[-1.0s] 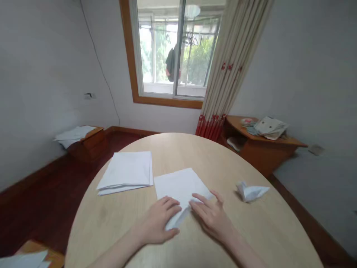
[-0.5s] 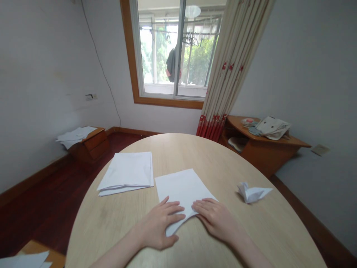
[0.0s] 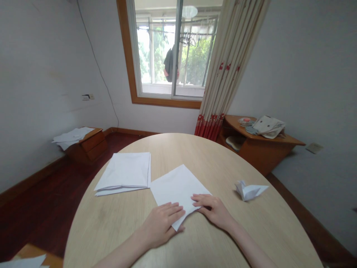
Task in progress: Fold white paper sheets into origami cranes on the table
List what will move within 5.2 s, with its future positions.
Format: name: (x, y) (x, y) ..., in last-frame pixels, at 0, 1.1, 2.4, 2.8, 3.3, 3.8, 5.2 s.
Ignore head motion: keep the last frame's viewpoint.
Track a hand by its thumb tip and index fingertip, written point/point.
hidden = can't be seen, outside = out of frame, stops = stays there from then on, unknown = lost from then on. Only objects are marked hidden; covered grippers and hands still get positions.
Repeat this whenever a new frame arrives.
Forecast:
white paper sheet: (180, 193) (176, 219) (168, 233) (167, 234) (167, 235) (166, 236) (167, 239)
left hand: (183, 229)/(187, 214) (181, 240)/(192, 234) (188, 233)/(182, 233) (184, 238)/(183, 232) (183, 236)/(190, 233) (183, 238)/(191, 232) (186, 241)/(190, 234)
right hand: (196, 207)/(191, 206) (192, 220)/(200, 217) (187, 223)/(190, 224) (188, 218)/(193, 219) (191, 214)/(195, 215) (190, 212)/(193, 209) (195, 200)/(201, 209)

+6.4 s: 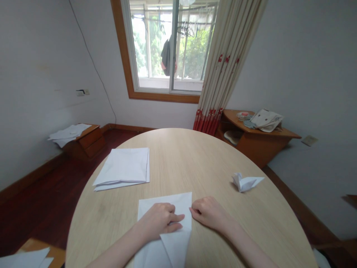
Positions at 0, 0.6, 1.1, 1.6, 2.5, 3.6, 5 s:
white paper sheet: (165, 230) (165, 230) (165, 231) (165, 231) (166, 230) (171, 230) (175, 206)
left hand: (180, 226)/(183, 220) (180, 225)/(183, 220) (179, 226)/(184, 220) (180, 225)/(184, 220) (179, 222)/(176, 216) (176, 212)/(177, 217) (186, 224)/(187, 212)
right hand: (193, 207)/(198, 217) (196, 220)/(198, 230) (195, 229)/(204, 231) (195, 230)/(205, 231) (184, 210)/(183, 211) (185, 215)/(183, 210) (196, 204)/(186, 197)

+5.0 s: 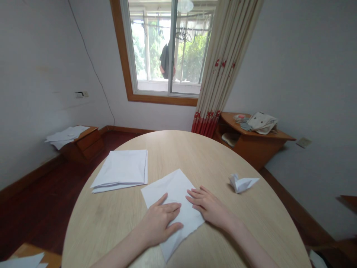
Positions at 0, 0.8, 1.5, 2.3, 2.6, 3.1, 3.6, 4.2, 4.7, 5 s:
white paper sheet: (173, 208) (176, 196) (177, 192) (179, 190) (180, 189) (183, 188) stops
left hand: (183, 225)/(185, 214) (175, 215)/(177, 200) (166, 207)/(182, 205) (179, 219)/(178, 198) (178, 224)/(177, 195) (175, 215)/(181, 204) (171, 207)/(178, 208) (170, 206)/(177, 205) (172, 203)/(175, 206) (172, 203)/(171, 208)
right hand: (194, 205)/(184, 198) (193, 196)/(182, 193) (190, 199)/(180, 191) (190, 203)/(182, 196) (189, 206)/(183, 200) (192, 205)/(186, 204) (188, 227)/(181, 206) (200, 224)/(184, 205) (196, 200)/(195, 206) (198, 194)/(201, 200)

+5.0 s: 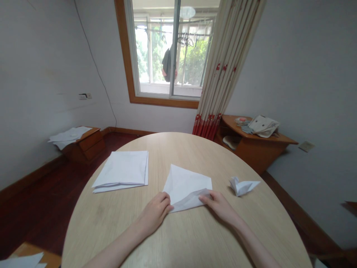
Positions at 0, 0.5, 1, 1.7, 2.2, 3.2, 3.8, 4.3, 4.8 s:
white paper sheet: (185, 188) (185, 188) (183, 189) (183, 190) (182, 191) (180, 195) (175, 200) stops
left hand: (172, 204)/(171, 210) (172, 209)/(169, 211) (170, 207)/(170, 210) (175, 215)/(174, 218) (174, 219)/(175, 224) (181, 245)/(188, 217) (179, 225)/(187, 213) (179, 223)/(189, 209) (180, 225)/(188, 209)
right hand: (199, 195)/(201, 203) (200, 190)/(200, 193) (202, 193)/(201, 181) (188, 201)/(185, 203) (188, 203)/(184, 204) (190, 203)/(182, 199) (187, 200)/(195, 178) (190, 201)/(191, 181) (190, 201)/(190, 181)

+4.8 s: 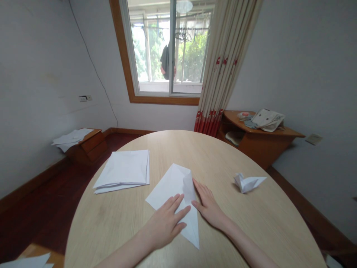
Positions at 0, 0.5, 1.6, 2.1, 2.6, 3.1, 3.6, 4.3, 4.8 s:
left hand: (184, 225)/(191, 208) (184, 225)/(190, 208) (180, 217)/(187, 206) stops
right hand: (193, 199)/(192, 179) (193, 199)/(192, 178) (195, 201)/(200, 209) (195, 202)/(199, 210) (196, 205)/(199, 213) (196, 213)/(199, 221) (197, 222)/(203, 233) (203, 236)/(207, 249) (204, 244)/(211, 256)

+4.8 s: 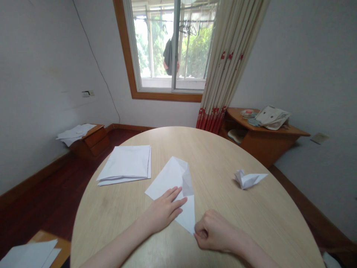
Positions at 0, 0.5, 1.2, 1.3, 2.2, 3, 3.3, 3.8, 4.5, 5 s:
white paper sheet: (175, 191) (175, 191) (175, 194) (176, 194) (174, 196) (180, 194) (180, 192) (178, 189) (178, 195) (176, 210)
left hand: (180, 210)/(187, 200) (180, 210)/(187, 200) (178, 214)/(188, 206) (180, 214)/(188, 206) (186, 227)/(184, 210) (186, 236)/(185, 207) (184, 251)/(188, 207) (186, 220)/(183, 213) (182, 212)/(170, 226) (193, 248)/(188, 249)
right hand: (202, 235)/(208, 246) (197, 236)/(207, 240) (197, 199)/(202, 208) (196, 199)/(201, 209) (187, 206)/(180, 196) (200, 202)/(195, 203) (204, 204)/(193, 203) (199, 200)/(195, 204) (201, 194)/(200, 197) (198, 197)/(198, 181)

